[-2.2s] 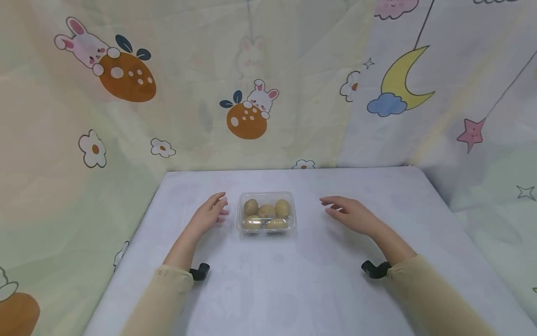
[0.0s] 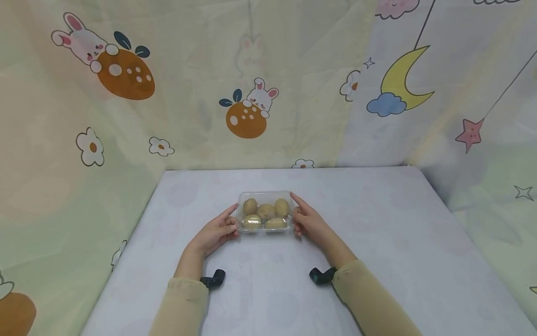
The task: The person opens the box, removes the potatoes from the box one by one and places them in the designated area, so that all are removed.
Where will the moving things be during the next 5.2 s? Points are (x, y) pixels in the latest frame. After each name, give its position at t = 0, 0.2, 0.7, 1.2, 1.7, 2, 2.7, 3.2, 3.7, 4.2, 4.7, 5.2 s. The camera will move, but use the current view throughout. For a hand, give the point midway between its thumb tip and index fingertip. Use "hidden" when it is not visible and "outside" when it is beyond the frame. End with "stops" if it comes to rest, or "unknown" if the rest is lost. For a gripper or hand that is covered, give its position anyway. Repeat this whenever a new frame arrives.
right hand: (293, 205) (293, 206) (292, 206) (292, 205) (294, 210) (294, 211) (291, 210) (291, 206) (290, 204) (289, 195) (288, 182) (287, 174)

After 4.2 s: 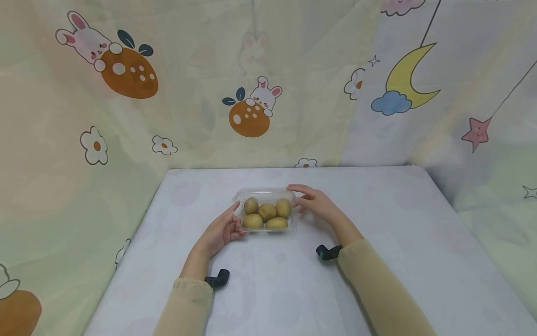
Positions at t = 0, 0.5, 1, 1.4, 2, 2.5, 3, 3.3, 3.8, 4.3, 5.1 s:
right hand: (292, 195) (292, 181) (290, 173) (291, 174) (293, 176) (293, 178) (293, 178) (293, 178) (294, 176) (285, 170) (253, 198)

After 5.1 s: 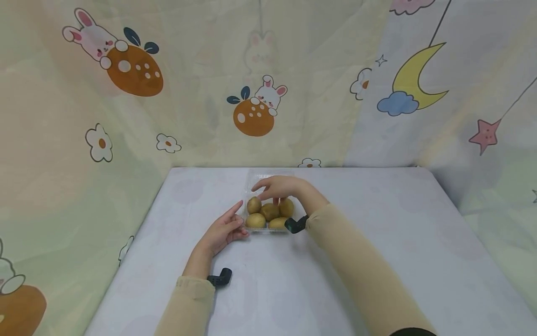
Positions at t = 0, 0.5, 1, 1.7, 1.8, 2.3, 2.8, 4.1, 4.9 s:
small yellow potato: (254, 205) (254, 205) (253, 205) (253, 204) (253, 204) (254, 204) (254, 203) (278, 191) (312, 188)
right hand: (257, 197) (256, 200) (254, 202) (252, 202) (252, 202) (253, 201) (254, 200) (282, 189) (319, 186)

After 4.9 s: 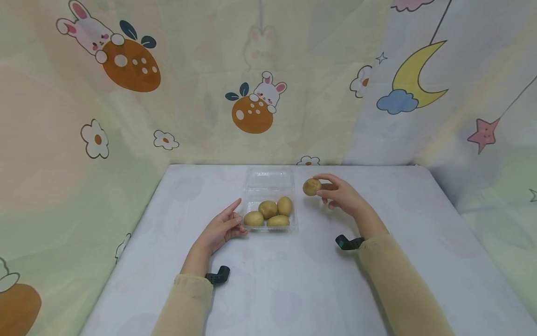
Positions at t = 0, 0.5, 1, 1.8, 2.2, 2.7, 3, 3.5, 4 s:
small yellow potato: (311, 187) (318, 195) (319, 197) stops
right hand: (318, 185) (325, 193) (324, 196) stops

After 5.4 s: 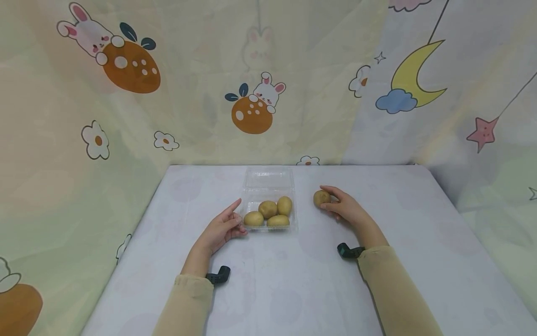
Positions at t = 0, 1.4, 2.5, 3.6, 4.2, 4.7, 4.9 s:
right hand: (323, 197) (327, 188) (300, 182) (275, 194) (260, 205) (255, 214) (255, 217)

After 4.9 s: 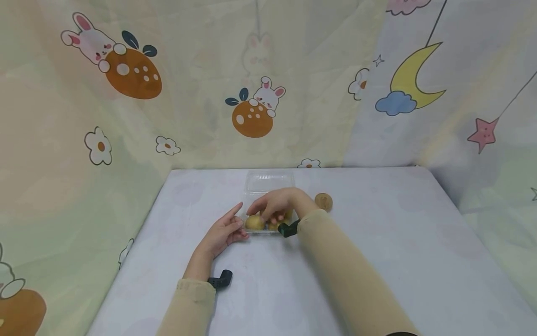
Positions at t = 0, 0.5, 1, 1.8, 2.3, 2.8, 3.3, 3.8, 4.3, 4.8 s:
small yellow potato: (255, 223) (255, 222) (256, 222) (256, 222) (257, 215) (262, 207) (267, 205) (276, 201) (291, 197) (307, 195)
right hand: (256, 220) (255, 221) (255, 222) (255, 221) (257, 214) (262, 206) (266, 203) (276, 199) (292, 196) (310, 195)

